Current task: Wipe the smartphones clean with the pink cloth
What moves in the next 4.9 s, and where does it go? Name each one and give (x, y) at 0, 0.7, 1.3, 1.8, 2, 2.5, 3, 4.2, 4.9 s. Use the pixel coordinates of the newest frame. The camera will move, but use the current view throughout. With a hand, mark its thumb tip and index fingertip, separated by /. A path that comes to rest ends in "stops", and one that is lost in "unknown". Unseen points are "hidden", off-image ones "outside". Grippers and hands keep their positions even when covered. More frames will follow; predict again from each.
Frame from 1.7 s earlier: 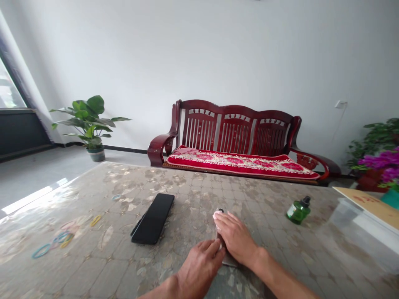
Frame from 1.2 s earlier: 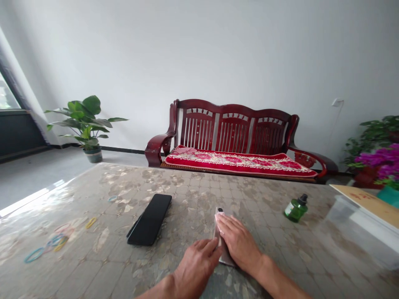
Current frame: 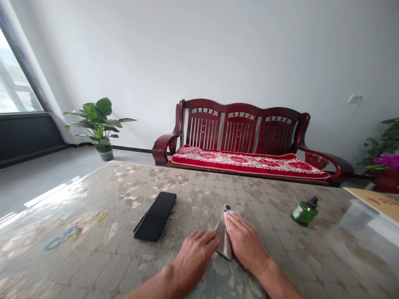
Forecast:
rose-gold smartphone with black screen: (226, 232) (225, 232) (219, 225) (221, 222) (219, 223) (218, 219) (217, 219) (224, 214) (226, 211)
small pink cloth: (228, 215) (228, 216) (233, 213) (222, 217) (220, 212) (220, 208) (230, 203) (242, 209) (244, 201)
left hand: (215, 252)/(220, 247) (233, 265)/(222, 228) (210, 246)/(212, 219) (209, 249)/(211, 218) (209, 250)/(210, 219) (211, 224)/(212, 222) (209, 224)/(208, 223) (219, 214)/(217, 218) (220, 212)/(220, 216)
right hand: (230, 227)/(222, 215) (230, 229)/(223, 217) (236, 223)/(228, 212) (226, 233)/(216, 220) (227, 227)/(215, 215) (228, 228)/(216, 211) (236, 222)/(225, 206) (242, 211)/(237, 201) (249, 204)/(241, 196)

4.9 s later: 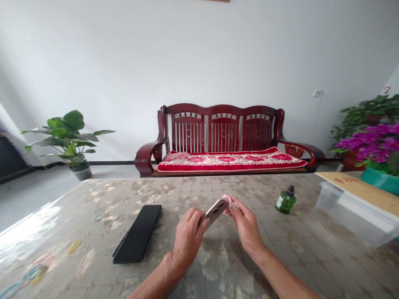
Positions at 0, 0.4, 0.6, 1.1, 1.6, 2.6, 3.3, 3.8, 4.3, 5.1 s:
rose-gold smartphone with black screen: (211, 215) (210, 217) (211, 217) (216, 221) (214, 224) (206, 230) (203, 227) (205, 227) (212, 236) (219, 239)
small pink cloth: (228, 202) (228, 205) (227, 211) (230, 208) (217, 212) (200, 223) (211, 212) (225, 207) (225, 208) (220, 209)
left hand: (206, 217)/(206, 220) (206, 218)/(207, 218) (206, 217)/(207, 218) (212, 217)/(212, 203) (209, 214)/(204, 221) (198, 233)/(196, 238) (195, 230)/(193, 237) (193, 230)/(190, 237) (210, 258)/(214, 250) (215, 275)/(223, 255)
right hand: (232, 204)/(226, 197) (231, 205)/(223, 200) (226, 209)/(218, 208) (227, 207)/(222, 203) (222, 216)/(213, 203) (208, 233)/(197, 222) (220, 219)/(208, 212) (230, 209)/(223, 205) (229, 208)/(224, 205) (225, 210)/(218, 205)

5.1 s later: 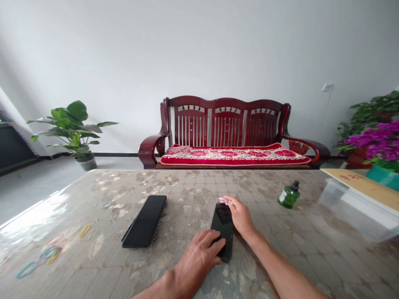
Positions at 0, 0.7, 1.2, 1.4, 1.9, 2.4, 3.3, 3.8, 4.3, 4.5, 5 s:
small pink cloth: (224, 201) (219, 202) (217, 208) (217, 209) (218, 210) (218, 212) (216, 208) (221, 206) (225, 207) (225, 201) (221, 203)
left hand: (218, 261)/(227, 243) (224, 260)/(230, 251) (226, 260)/(228, 256) (226, 261)/(226, 255) (222, 263)/(226, 256) (221, 263)/(229, 252) (223, 262)/(229, 250) (222, 259)/(228, 249) (221, 253)/(226, 247) stops
right hand: (229, 202)/(222, 198) (225, 204)/(216, 199) (223, 215)/(213, 208) (224, 218)/(212, 209) (224, 220)/(213, 208) (226, 224)/(214, 213) (224, 220)/(211, 210) (228, 215)/(217, 206) (232, 219)/(221, 207) (231, 213)/(220, 202) (227, 213)/(217, 203)

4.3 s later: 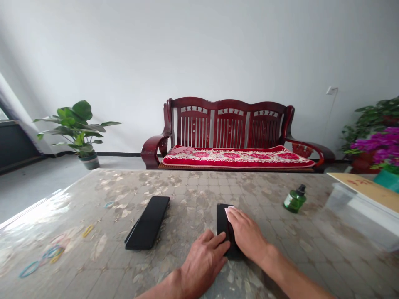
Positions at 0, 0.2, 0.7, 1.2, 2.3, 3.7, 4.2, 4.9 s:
small pink cloth: (229, 210) (229, 204) (225, 205) (219, 204) (223, 212) (229, 212) (219, 210) (220, 216)
left hand: (226, 258)/(230, 251) (226, 258)/(230, 251) (226, 256)/(230, 251) (224, 257)/(231, 253) (223, 257)/(226, 253) (223, 253)/(225, 255) (223, 254)/(225, 253) (218, 248)/(223, 251)
right hand: (237, 222)/(225, 210) (235, 216)/(223, 204) (231, 216)/(221, 205) (225, 212)/(216, 204) (229, 223)/(218, 213) (236, 224)/(224, 213) (224, 220)/(214, 210) (224, 230)/(214, 218)

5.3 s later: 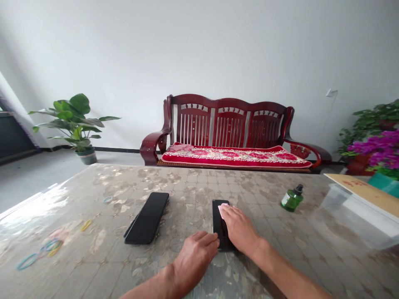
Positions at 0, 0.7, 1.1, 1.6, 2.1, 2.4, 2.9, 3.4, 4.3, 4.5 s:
small pink cloth: (223, 208) (226, 214) (224, 212) (223, 219) (225, 225) (226, 227) (223, 223) (222, 223) (217, 213) (219, 220)
right hand: (229, 219)/(218, 209) (233, 226)/(221, 214) (231, 223)/(220, 211) (229, 233)/(218, 222) (228, 228)/(224, 233) (227, 228)/(223, 234) (224, 217)/(215, 215) (227, 225)/(219, 223) (221, 215)/(216, 217) (223, 224)/(217, 226)

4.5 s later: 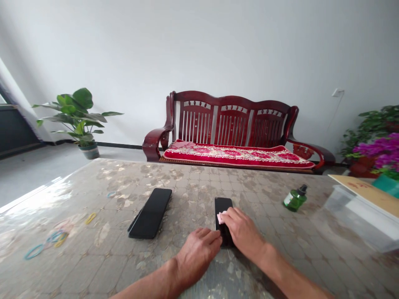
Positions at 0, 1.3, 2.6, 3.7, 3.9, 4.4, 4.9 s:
rose-gold smartphone with black screen: (225, 221) (226, 221) (225, 218) (222, 214) (222, 213) (219, 211) (226, 216)
small pink cloth: (221, 218) (231, 233) (229, 232) (231, 221) (236, 217) (234, 214) (223, 225)
left hand: (217, 247)/(219, 249) (221, 244)/(220, 248) (217, 239)/(221, 234) (229, 239)/(221, 223) (229, 238)/(220, 219) (214, 228)/(218, 219) (211, 229)/(213, 236)
right hand: (226, 222)/(220, 223) (238, 237)/(230, 240) (237, 235)/(230, 239) (235, 221)/(229, 220) (237, 216)/(232, 212) (238, 214)/(233, 210) (229, 232)/(218, 222)

